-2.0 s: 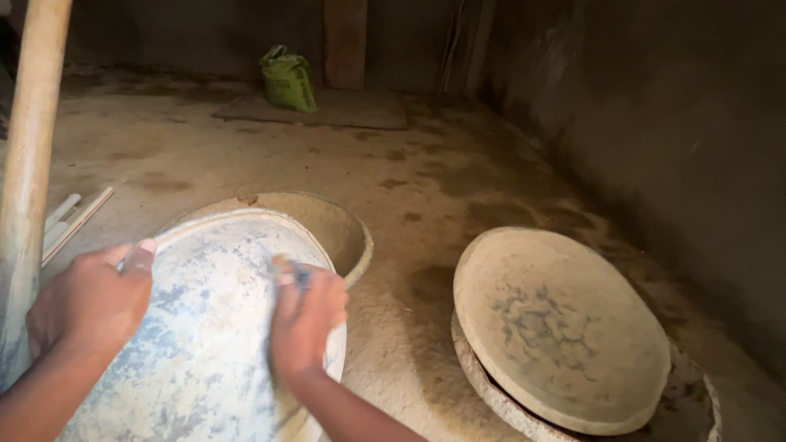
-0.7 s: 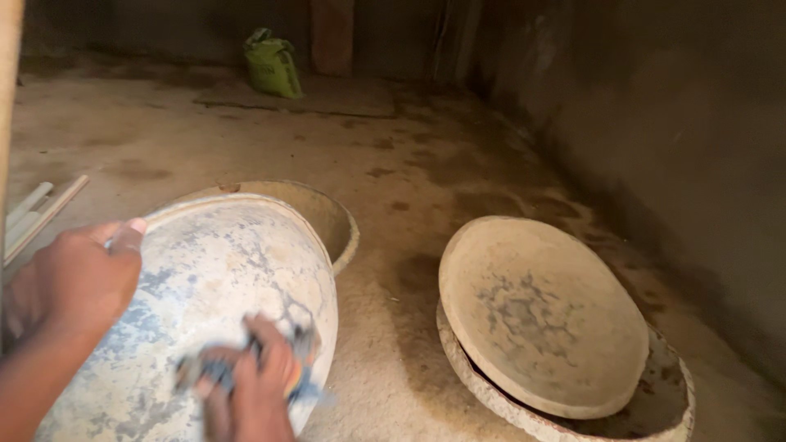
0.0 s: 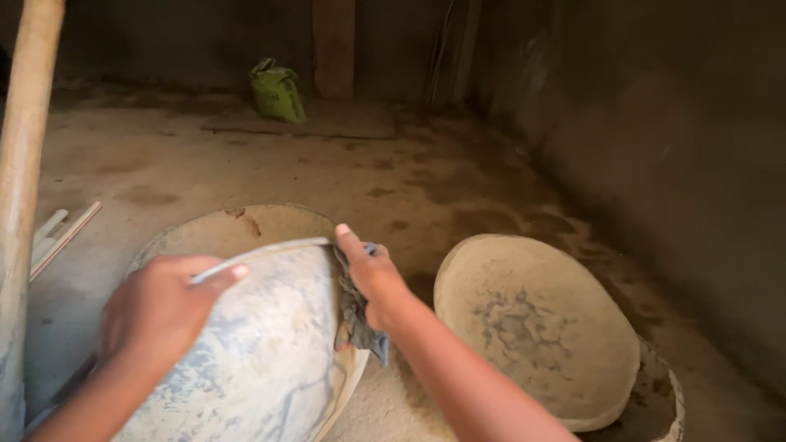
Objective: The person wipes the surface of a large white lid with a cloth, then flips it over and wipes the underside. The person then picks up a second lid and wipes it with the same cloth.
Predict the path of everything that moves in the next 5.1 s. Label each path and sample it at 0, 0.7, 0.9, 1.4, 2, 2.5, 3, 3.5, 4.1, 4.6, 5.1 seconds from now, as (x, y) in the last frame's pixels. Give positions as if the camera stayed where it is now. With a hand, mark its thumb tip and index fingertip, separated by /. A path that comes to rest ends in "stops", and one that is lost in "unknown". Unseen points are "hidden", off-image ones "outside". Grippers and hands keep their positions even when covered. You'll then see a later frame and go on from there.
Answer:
shallow white metal pan with blue-grey speckles (lid): (233, 350) (219, 352) (208, 331) (221, 252) (253, 254) (260, 272) (260, 280) (232, 272) (261, 283) stops
blue-grey cloth rag: (360, 313) (395, 373) (380, 365) (358, 317) (338, 315) (331, 324) (332, 319) (361, 335) (350, 346) (403, 305) (472, 318)
left hand: (242, 273)/(216, 269) (271, 279)/(256, 270) (264, 276)/(257, 258) (237, 272)/(233, 245) (220, 313)/(236, 294) (230, 324)/(243, 303) (236, 328)/(243, 310) (267, 348)/(234, 310) (304, 337)/(278, 300) (340, 323)/(318, 284) (417, 323)/(397, 288)
right hand: (345, 228)/(352, 252) (367, 307)/(332, 340) (359, 293)/(315, 316) (363, 252)/(341, 265) (337, 262)/(341, 257) (328, 278)/(335, 272) (322, 275)/(336, 273) (304, 305)/(313, 281) (335, 314)/(333, 304) (400, 268)/(397, 269) (485, 265)/(475, 276)

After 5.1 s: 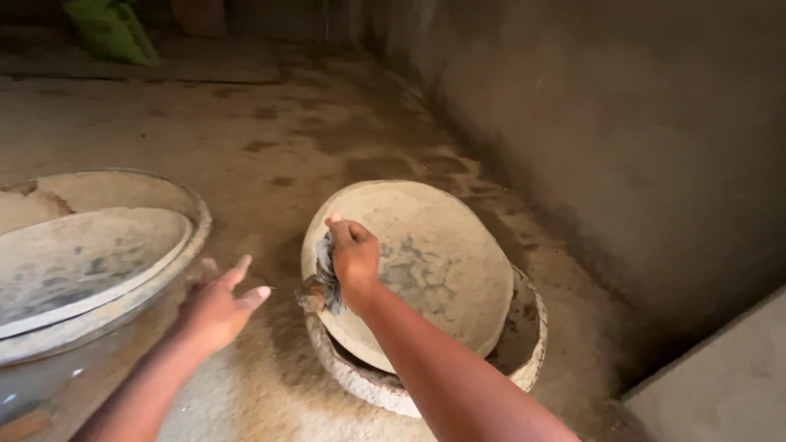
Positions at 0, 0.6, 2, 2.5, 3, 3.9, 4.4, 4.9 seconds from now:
shallow beige-white pan with cracked dark center (lid): (411, 270) (417, 271) (402, 252) (240, 218) outside outside outside outside
blue-grey cloth rag: (323, 276) (361, 309) (364, 254) (133, 187) outside outside outside outside
left hand: (267, 290)/(244, 254) (345, 297)/(335, 286) (345, 245)/(313, 226) (103, 162)/(86, 126) outside outside outside outside
right hand: (332, 217)/(325, 231) (359, 325)/(355, 292) (378, 303)/(353, 262) (165, 283)/(116, 207) outside outside outside outside

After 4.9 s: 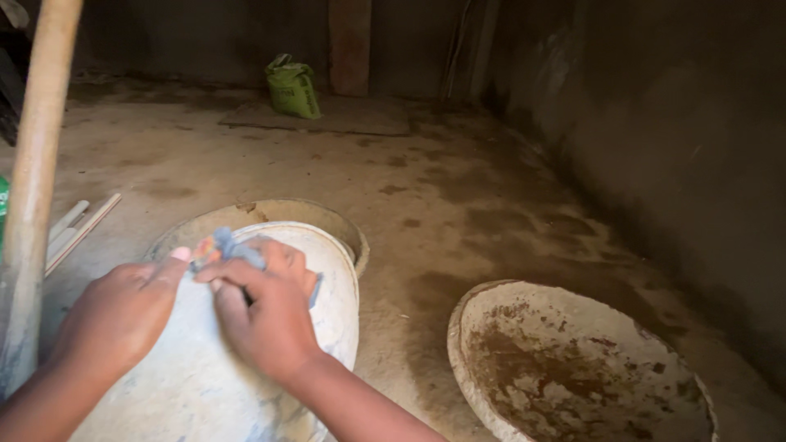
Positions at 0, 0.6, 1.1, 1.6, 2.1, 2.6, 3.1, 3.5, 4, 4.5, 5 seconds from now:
shallow beige-white pan with cracked dark center (lid): (221, 350) (211, 340) (215, 339) (212, 336) (218, 337) (220, 334) (222, 350) (206, 363) (216, 372) (204, 368) (211, 373)
blue-grey cloth rag: (236, 254) (258, 238) (313, 238) (252, 248) (319, 231) (297, 246) (242, 253) (325, 229) (293, 238) (204, 273) (271, 237)
left hand: (178, 255)/(164, 302) (175, 254)/(175, 276) (183, 255)/(181, 293) (179, 256)/(183, 278) (179, 255)/(179, 278) (178, 254)/(175, 284) (188, 258)/(192, 276) (206, 251)/(204, 272) (201, 258)/(197, 280) (179, 264)/(184, 275) (193, 267)/(194, 273)
right hand: (217, 290)/(201, 279) (249, 271)/(237, 256) (301, 246)/(304, 230) (238, 277)/(235, 267) (346, 225)/(348, 204) (294, 255)/(297, 235) (227, 292)/(216, 279) (293, 242)/(288, 242) (262, 259)/(261, 252) (196, 299)/(194, 262) (253, 253)/(265, 217)

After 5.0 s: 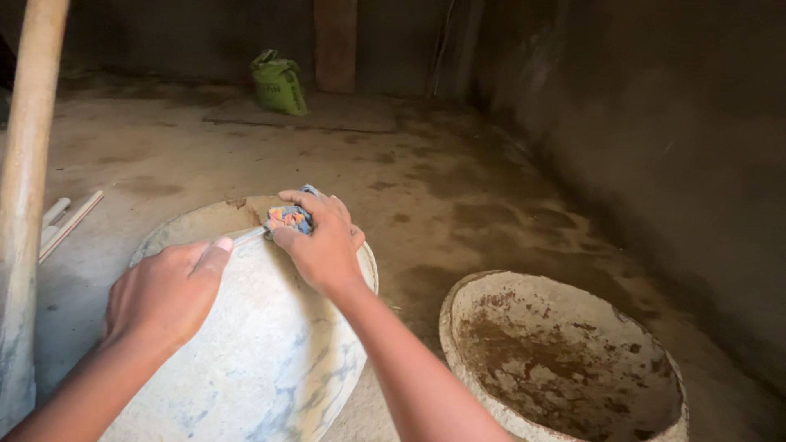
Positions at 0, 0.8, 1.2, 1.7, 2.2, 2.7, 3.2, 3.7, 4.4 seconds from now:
shallow beige-white pan with cracked dark center (lid): (239, 344) (253, 335) (245, 337) (243, 335) (231, 337) (232, 336) (230, 335) (225, 332) (236, 329)
blue-grey cloth rag: (291, 219) (264, 233) (269, 224) (332, 222) (260, 234) (310, 233) (332, 231) (255, 238) (302, 219)
left hand: (222, 246)/(218, 254) (232, 231)/(233, 259) (250, 210)/(242, 256) (211, 235)/(204, 240) (204, 241)/(195, 243) (200, 245)/(192, 243) (213, 241)/(199, 240) (213, 231)/(211, 242) (229, 230)/(227, 245)
right hand: (275, 234)/(284, 201) (244, 247)/(265, 235) (246, 243)/(259, 212) (317, 223)/(329, 221) (250, 257)/(246, 247) (296, 242)/(298, 236) (313, 231)/(315, 228) (240, 257)/(245, 246) (283, 237)/(282, 233)

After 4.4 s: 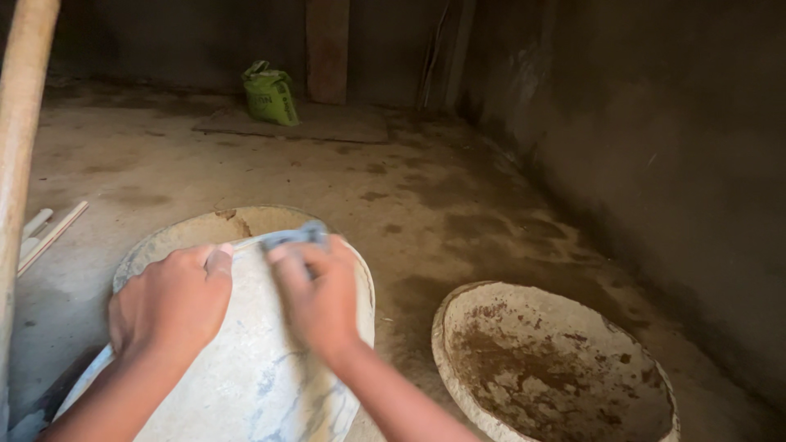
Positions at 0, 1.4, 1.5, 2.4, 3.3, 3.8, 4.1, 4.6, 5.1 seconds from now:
shallow beige-white pan with cracked dark center (lid): (227, 354) (222, 353) (225, 353) (233, 352) (242, 346) (225, 342) stops
blue-grey cloth rag: (296, 239) (338, 250) (327, 250) (306, 250) (277, 241) (302, 242) (239, 266) (328, 257) (309, 254)
left hand: (221, 251)/(219, 266) (215, 255)/(212, 270) (214, 255)/(209, 269) (196, 276)/(188, 283) (250, 244)/(237, 266) (199, 258)/(187, 269) (191, 256)/(185, 270) (198, 258)/(185, 260) (200, 256)/(183, 255)
right hand: (278, 259)/(276, 254) (324, 250)/(326, 251) (307, 256)/(309, 253) (279, 253)/(303, 247) (266, 259)/(277, 240) (283, 241)/(290, 247) (230, 284)/(240, 266) (314, 260)/(316, 256) (305, 272)/(308, 257)

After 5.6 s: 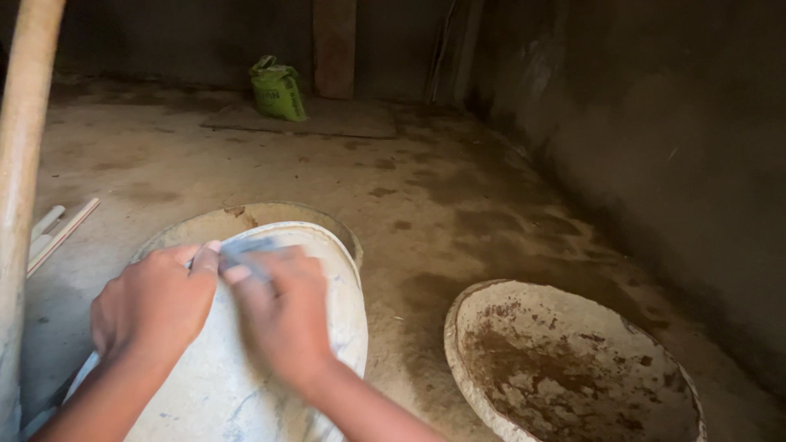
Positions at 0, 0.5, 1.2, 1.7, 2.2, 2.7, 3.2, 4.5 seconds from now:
shallow beige-white pan with cracked dark center (lid): (224, 344) (225, 350) (225, 353) (223, 349) (236, 356) (250, 350) (253, 345) (241, 341)
blue-grey cloth rag: (246, 257) (327, 241) (291, 241) (263, 239) (327, 238) (278, 239) (338, 230) (352, 242)
left hand: (210, 251)/(197, 252) (218, 252)/(203, 253) (217, 251)/(207, 256) (213, 251)/(212, 269) (219, 268)/(210, 271) (215, 269)/(227, 286) (246, 245)/(230, 255) (226, 249)/(220, 269)
right hand: (246, 275)/(241, 259) (325, 258)/(328, 244) (289, 260)/(281, 244) (251, 275)/(254, 243) (306, 242)/(316, 231) (255, 250)/(276, 234) (326, 240)/(341, 231) (348, 237)/(359, 239)

